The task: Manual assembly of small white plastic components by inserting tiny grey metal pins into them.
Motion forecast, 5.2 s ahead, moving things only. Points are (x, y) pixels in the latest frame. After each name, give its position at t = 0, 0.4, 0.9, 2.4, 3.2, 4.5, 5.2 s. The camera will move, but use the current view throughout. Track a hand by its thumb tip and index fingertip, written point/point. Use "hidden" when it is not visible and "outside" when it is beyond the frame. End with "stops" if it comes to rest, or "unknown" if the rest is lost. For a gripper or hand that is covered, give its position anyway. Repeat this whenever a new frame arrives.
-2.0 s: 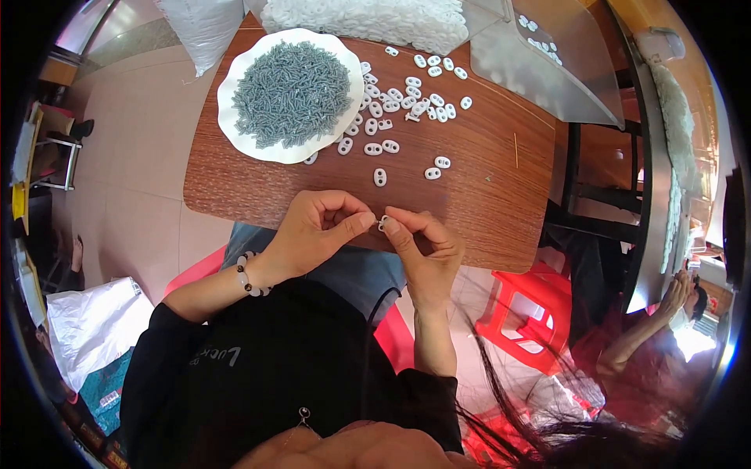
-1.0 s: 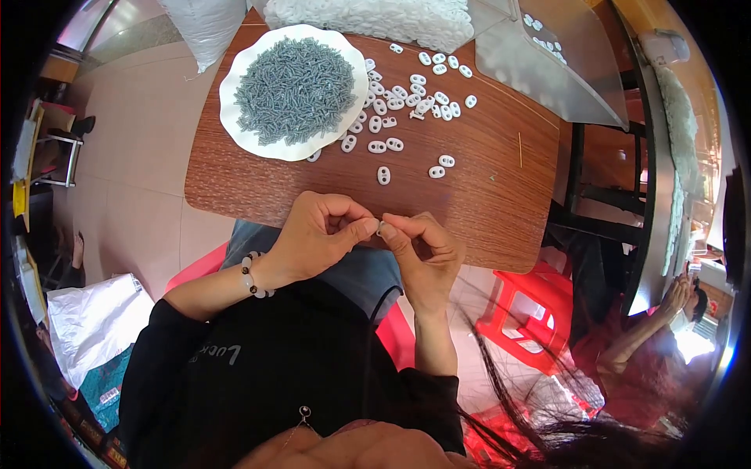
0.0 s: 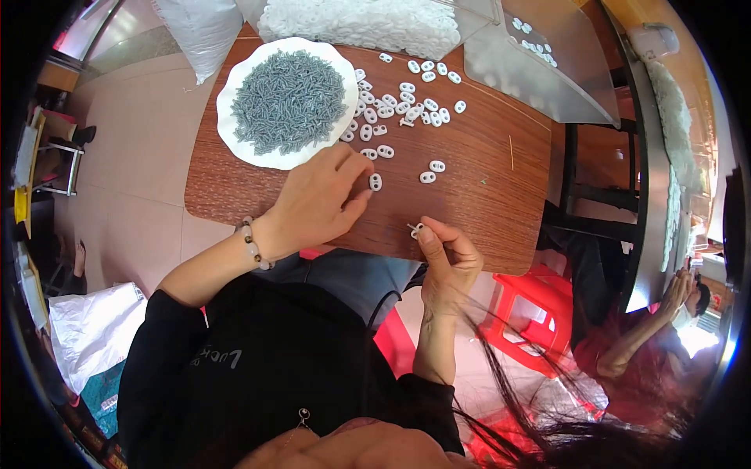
white oval plastic piece: (417, 231) (415, 231) (414, 229) (391, 233) (384, 250) (377, 267) (398, 231)
small grey pin: (411, 226) (409, 226) (406, 225) (384, 229) hidden hidden hidden
white oval plastic piece: (375, 182) (379, 188) (364, 200) (376, 222) (377, 242) (371, 268) (394, 229)
left hand: (363, 196)/(369, 170) (374, 198)/(377, 178) (368, 211)/(366, 197) (368, 216)/(374, 218) (367, 241)/(377, 239) (369, 264)/(378, 267) (388, 230)/(395, 234)
right hand: (421, 233)/(426, 221) (418, 233)/(425, 221) (416, 232)/(422, 219) (394, 235)/(401, 229) (374, 260)/(380, 226) (370, 279)/(363, 246) (416, 263)/(390, 203)

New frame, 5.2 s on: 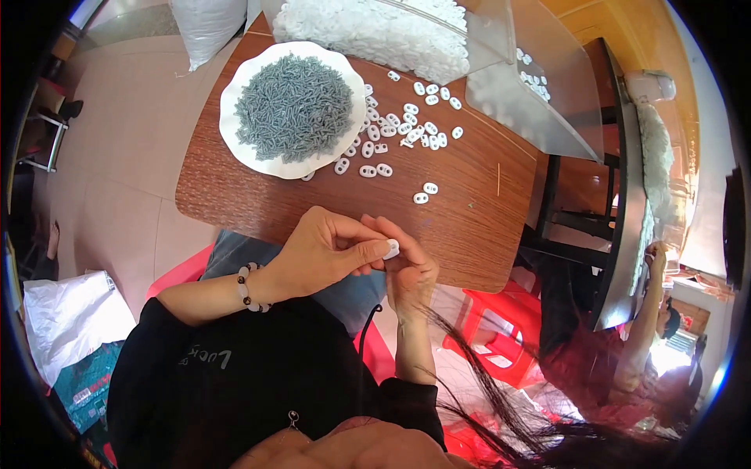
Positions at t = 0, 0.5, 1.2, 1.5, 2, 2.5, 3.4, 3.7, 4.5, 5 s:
white oval plastic piece: (393, 249) (519, 154) hidden hidden hidden hidden hidden hidden hidden hidden
white oval plastic piece: (391, 247) (518, 155) hidden hidden hidden hidden hidden hidden hidden hidden
white oval plastic piece: hidden hidden hidden (430, 141) (432, 148) (417, 197) (371, 226) (372, 226) (363, 229) (361, 230)
left hand: (385, 247)/(389, 251) (389, 230)/(398, 224) (333, 209)/(344, 206) (316, 192)/(319, 184) (297, 122)/(299, 108) (293, 105)/(290, 104) (359, 227)/(349, 238) stops
right hand: (412, 281)/(385, 220) (521, 157)/(522, 141) (439, 141)/(440, 135) (431, 147)/(435, 139) (438, 163)/(443, 156) (422, 194)/(422, 188) (374, 231)/(369, 219) (377, 229)/(375, 216) (369, 231)/(369, 220) (367, 232)/(369, 221)

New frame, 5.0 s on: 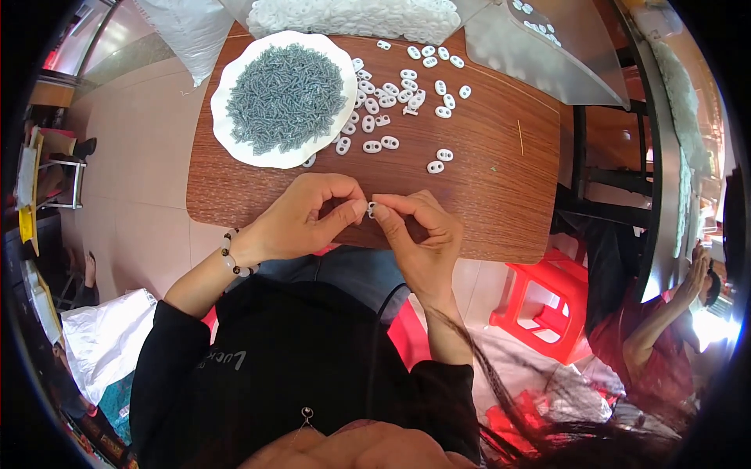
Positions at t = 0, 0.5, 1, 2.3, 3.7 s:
white oval plastic piece: (372, 210) (371, 213) (377, 210) (379, 206) (418, 222)
small grey pin: hidden hidden hidden (373, 207) (409, 221)
white oval plastic piece: (372, 147) (372, 147) (372, 147) (372, 147) (378, 204)
left hand: (362, 210)/(355, 218) (364, 211)/(356, 221) (372, 208)/(366, 217) (366, 204)/(367, 212) (375, 202)/(380, 192)
right hand: (379, 212)/(379, 199) (379, 214)/(379, 203) (384, 210)/(383, 202) (388, 205)/(385, 198) (422, 224)/(424, 211)

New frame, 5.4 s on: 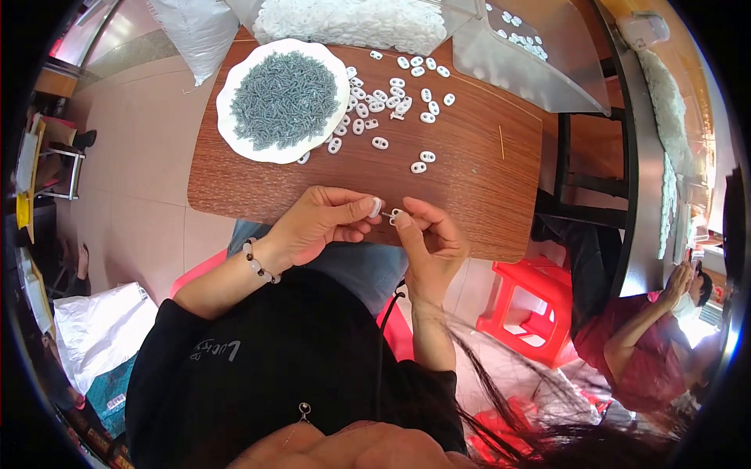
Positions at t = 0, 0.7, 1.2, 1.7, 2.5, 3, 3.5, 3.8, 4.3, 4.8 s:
white oval plastic piece: (395, 217) (396, 218) (390, 218) (384, 237) (385, 253) (386, 257) (387, 241) (395, 219) (432, 187) hidden
white oval plastic piece: (375, 208) (377, 210) (379, 214) (379, 230) (382, 253) (383, 258) (386, 241) (392, 218) (431, 187) hidden
left hand: (364, 201)/(377, 204) (368, 206)/(377, 208) (372, 211)/(381, 211) (371, 231)/(376, 232) (376, 255)/(374, 254) (379, 258)/(377, 265) (385, 245)/(382, 252) (390, 213)/(389, 225) (388, 198)/(393, 216) (335, 193)/(341, 207)
right hand: (399, 218)/(407, 201) (401, 220)/(408, 204) (395, 221)/(401, 206) (376, 252)/(384, 211) (383, 271)/(368, 228) (373, 275)/(369, 235) (378, 254)/(368, 227) (426, 231)/(376, 194) (421, 198)/(423, 168) (545, 53)/(555, 54)

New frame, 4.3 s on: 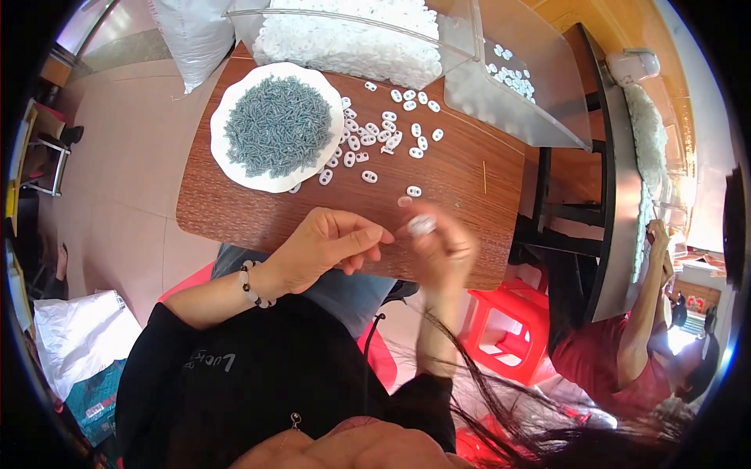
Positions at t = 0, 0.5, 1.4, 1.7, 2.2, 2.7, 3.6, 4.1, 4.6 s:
white oval plastic piece: (361, 156) (361, 156) hidden hidden hidden (404, 215) (382, 238) (369, 251) (370, 244)
left hand: (378, 235)/(382, 251) (326, 225)/(331, 239) (265, 151)/(268, 133) (269, 149)/(267, 142) (276, 137)/(273, 131) (282, 122)/(283, 126) (363, 233)/(360, 220) (365, 241)/(366, 239) (357, 237)/(358, 238)
right hand: (411, 236)/(413, 206) (536, 95)/(545, 95) (375, 160)/(378, 154) (411, 192)/(412, 184) (414, 212)/(419, 211) (412, 211)/(415, 206) (361, 250)/(362, 240) (373, 246)/(373, 243) (372, 249)/(375, 233)

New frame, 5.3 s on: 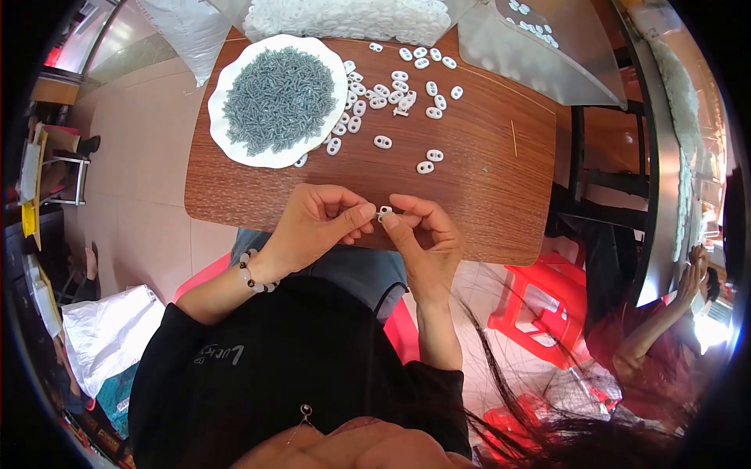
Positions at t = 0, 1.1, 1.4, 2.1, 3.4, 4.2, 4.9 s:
white oval plastic piece: (385, 213) (380, 215) (383, 212) (409, 222) (415, 213) (414, 216) (410, 217)
small grey pin: (377, 215) (370, 214) (372, 210) (400, 219) (407, 211) (405, 214) (401, 215)
white oval plastic piece: (383, 142) (383, 142) (383, 142) (386, 145) (381, 179) (360, 169) (347, 174)
left hand: (369, 210)/(372, 214) (357, 194)/(371, 211) (353, 191)/(364, 205) (389, 157)/(387, 137) (382, 183)/(383, 176) (358, 174)/(356, 168) (341, 173)/(337, 165)
right hand: (389, 220)/(395, 200) (381, 221)/(395, 187) (385, 219)/(395, 187) (410, 228)/(424, 198) (415, 220)/(429, 196) (418, 221)/(422, 208) (413, 222)/(417, 207)

